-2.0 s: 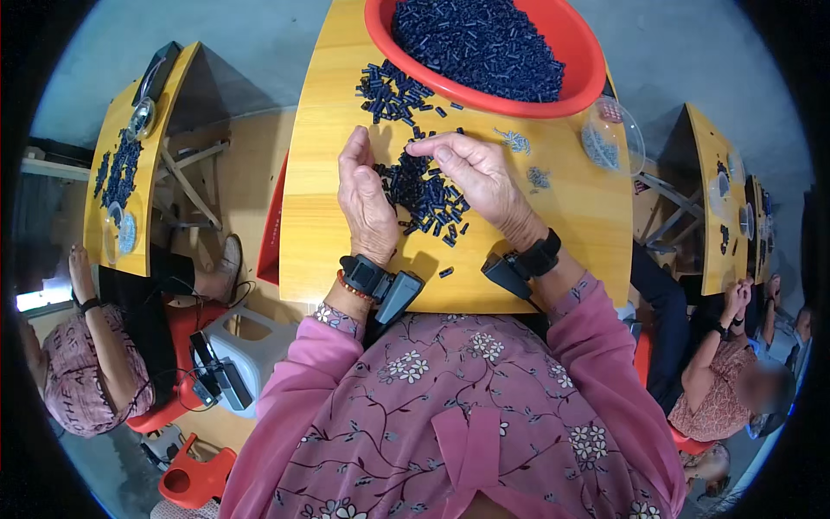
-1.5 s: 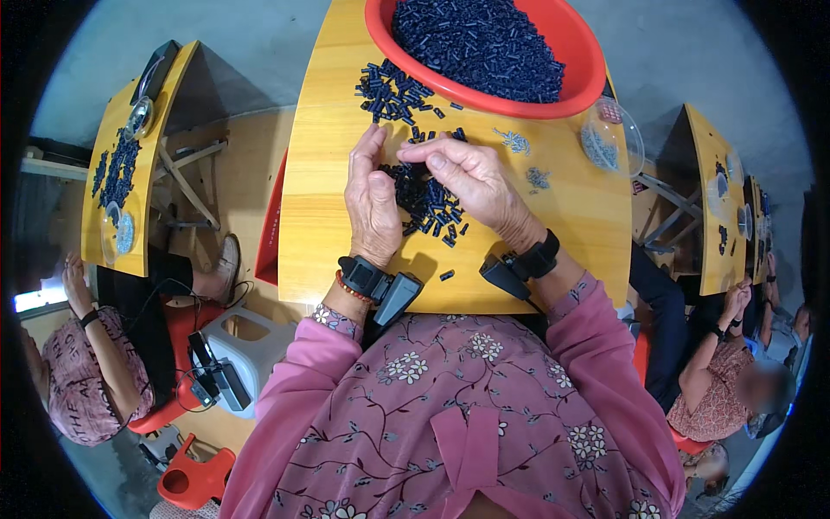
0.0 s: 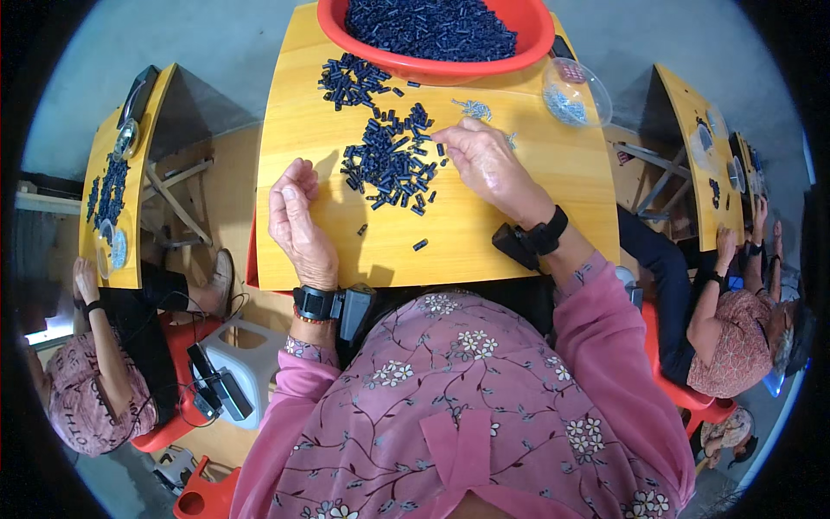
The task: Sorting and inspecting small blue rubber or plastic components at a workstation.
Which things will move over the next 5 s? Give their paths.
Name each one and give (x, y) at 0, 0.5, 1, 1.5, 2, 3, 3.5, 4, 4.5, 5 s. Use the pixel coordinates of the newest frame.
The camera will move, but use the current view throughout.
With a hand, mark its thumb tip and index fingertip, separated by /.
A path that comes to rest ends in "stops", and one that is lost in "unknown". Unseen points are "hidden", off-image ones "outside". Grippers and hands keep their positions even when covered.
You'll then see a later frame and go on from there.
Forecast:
dark blue plastic sleeve: (441, 149) (440, 151) (460, 205) (455, 221) (444, 227) (437, 224) (432, 261) (437, 263) (439, 271) (441, 262)
tiny silver metal spring: hidden hidden hidden hidden hidden (503, 179) (444, 269) (445, 266) (446, 277) (445, 265)
left hand: (284, 186)/(300, 165) (398, 233)/(375, 203) (403, 228)/(384, 199) (455, 228)/(443, 217) (445, 231)/(441, 225) (432, 229)/(430, 215) (422, 266)/(424, 257) (425, 267)/(429, 258) (431, 273)/(435, 265) (430, 265)/(434, 259)
right hand: (456, 149)/(444, 140) (455, 152)/(450, 148) (471, 208)/(473, 203) (468, 222)/(469, 218) (525, 150)/(525, 143) (508, 184)/(508, 181) (456, 265)/(443, 260) (455, 263)/(448, 259) (458, 278)/(447, 268) (455, 268)/(454, 264)

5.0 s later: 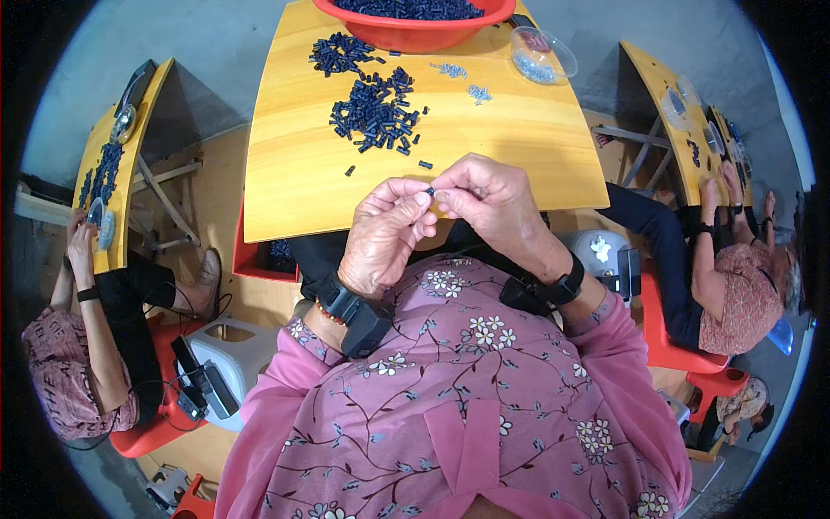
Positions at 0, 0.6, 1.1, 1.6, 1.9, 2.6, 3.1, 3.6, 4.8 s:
dark blue plastic sleeve: (429, 192) (425, 195) (411, 179) (415, 181) stops
small dark plastic plunger: (425, 110) (425, 110) (429, 107) (433, 173) (431, 174) (421, 178) (422, 177) (419, 180) hidden
left hand: (418, 194)/(422, 190) (421, 200)/(420, 194) (405, 185)/(408, 176) (409, 186)/(411, 177) (407, 186)/(412, 179) (410, 188)/(414, 178) (412, 188)/(418, 180) (415, 189)/(417, 180) (414, 189)/(422, 191)
right hand: (445, 194)/(443, 190) (455, 146)/(449, 136) (435, 112)/(434, 108) (444, 176)/(429, 168) (443, 174)/(432, 168) (438, 178)/(429, 172) (437, 176)/(429, 172) (440, 177)/(428, 177) (423, 207)/(418, 178)

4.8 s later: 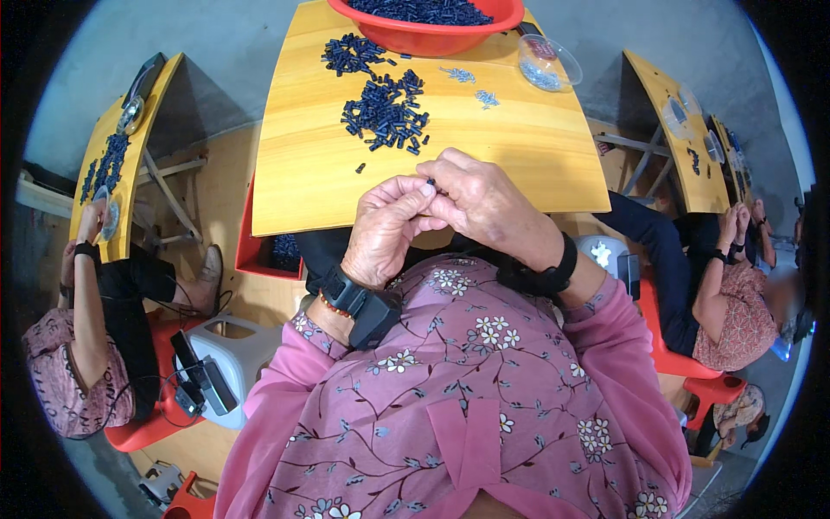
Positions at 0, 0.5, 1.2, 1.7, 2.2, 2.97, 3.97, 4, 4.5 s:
dark blue plastic sleeve: (431, 182) (434, 190) (421, 177) (386, 157) (259, 153) hidden hidden hidden hidden
dark blue plastic sleeve: (433, 164) (433, 164) (433, 164) (433, 164) (447, 173) (439, 169) (421, 169) (421, 167) (413, 173)
left hand: (424, 188)/(432, 190) (432, 196)/(434, 200) (418, 185)/(419, 184) (384, 167)/(385, 157) (262, 156)/(254, 152) (228, 193)/(222, 192) (419, 173)/(419, 165) (418, 170)/(417, 163) (411, 180)/(408, 173)
right hand: (432, 206)/(428, 177) (436, 218)/(449, 200) (435, 200)/(428, 180) (445, 167)/(447, 160) (451, 179)/(454, 170) (444, 171)/(443, 163) (461, 152)/(450, 150) (466, 142)/(457, 140) (498, 94)/(491, 89)

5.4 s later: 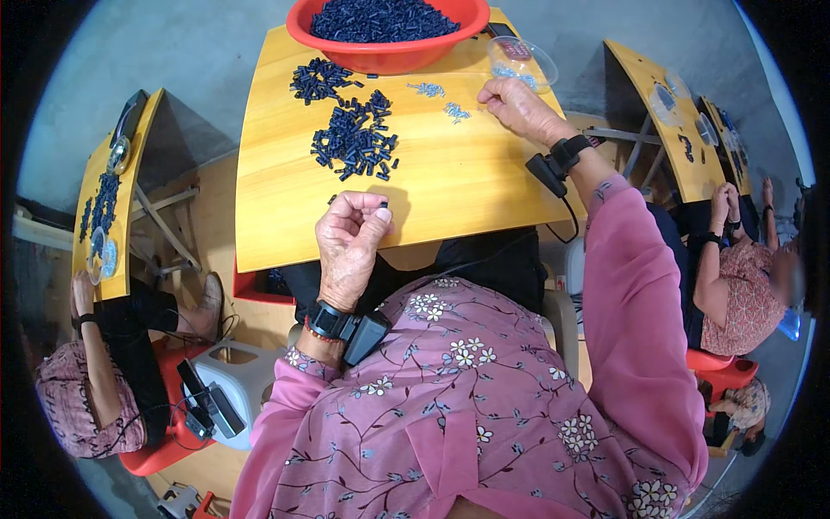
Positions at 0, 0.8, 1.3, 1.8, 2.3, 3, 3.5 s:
dark blue plastic sleeve: (384, 205) (393, 209) (393, 205) (389, 205) (393, 209) (287, 183) (351, 186)
small dark plastic plunger: (332, 199) (332, 199) (332, 199) (332, 199) (332, 199) (329, 204) (372, 183)
tiny silver metal spring: (481, 103) (403, 191) (394, 199) (391, 204) hidden hidden hidden
left hand: (386, 211)/(383, 204) (390, 216)/(388, 208) (389, 212)/(389, 204) (381, 206)/(390, 202) (387, 210)/(398, 204) (284, 187)/(288, 183) (343, 189)/(355, 187)
right hand: (489, 103)/(486, 102) (415, 181)/(410, 178) (400, 196)/(395, 192) (403, 203)/(395, 201) (403, 207)/(399, 208) (347, 199)/(337, 193) (385, 180)/(375, 174)

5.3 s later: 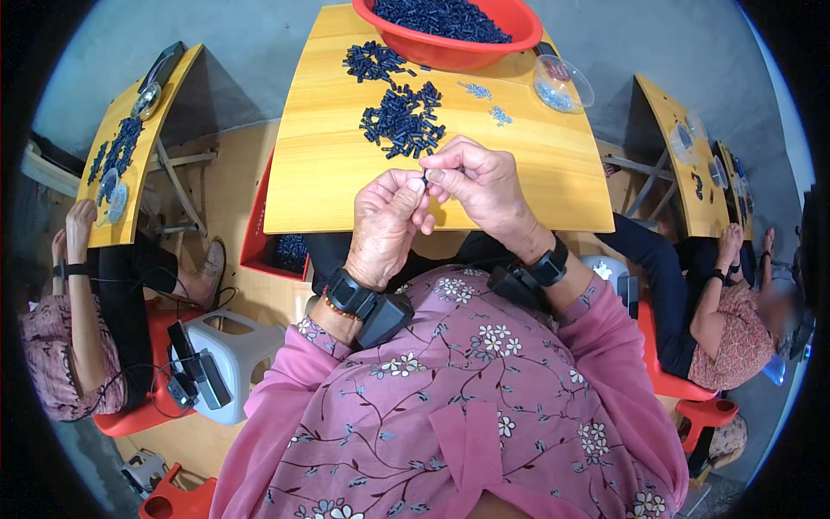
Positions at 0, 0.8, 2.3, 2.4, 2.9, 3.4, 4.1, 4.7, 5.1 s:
dark blue plastic sleeve: (424, 182) (432, 184) (441, 195) (442, 195) (443, 195) (226, 182) hidden hidden hidden
left hand: (416, 180)/(423, 185) (423, 182)/(430, 191) (435, 197)/(439, 200) (435, 198)/(441, 200) (434, 194)/(437, 200) (232, 181)/(223, 185) (412, 181)/(411, 163) (426, 174)/(424, 172) (426, 182)/(426, 178)
right hand: (432, 172)/(426, 167) (440, 187)/(433, 179) (439, 220)/(454, 206) (438, 218)/(454, 205) (436, 217)/(444, 203) (435, 166)/(439, 159) (445, 178)/(442, 174) (482, 169)/(477, 169) (509, 129)/(507, 123)

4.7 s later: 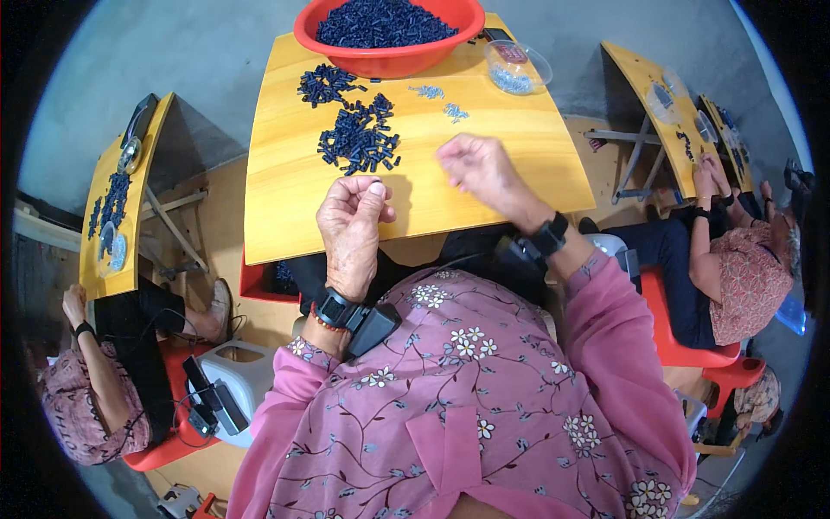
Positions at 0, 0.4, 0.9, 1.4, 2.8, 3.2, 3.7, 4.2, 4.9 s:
tiny silver metal spring: hidden hidden hidden (453, 113) (503, 156) (494, 155) (425, 175) (410, 186) (400, 189)
left hand: (379, 186)/(378, 184) (384, 193)/(384, 189) (389, 194)/(389, 191) (390, 194)/(390, 192) (389, 193)/(390, 191) (388, 193)/(390, 190) (391, 197)/(393, 189) stops
right hand: (441, 169)/(437, 169) (466, 122)/(463, 117) (473, 128)/(470, 124) (457, 114)/(455, 112) (511, 158)/(509, 153) (502, 158)/(500, 153) (435, 174)/(424, 161) (417, 186)/(407, 168) (407, 186)/(398, 174)

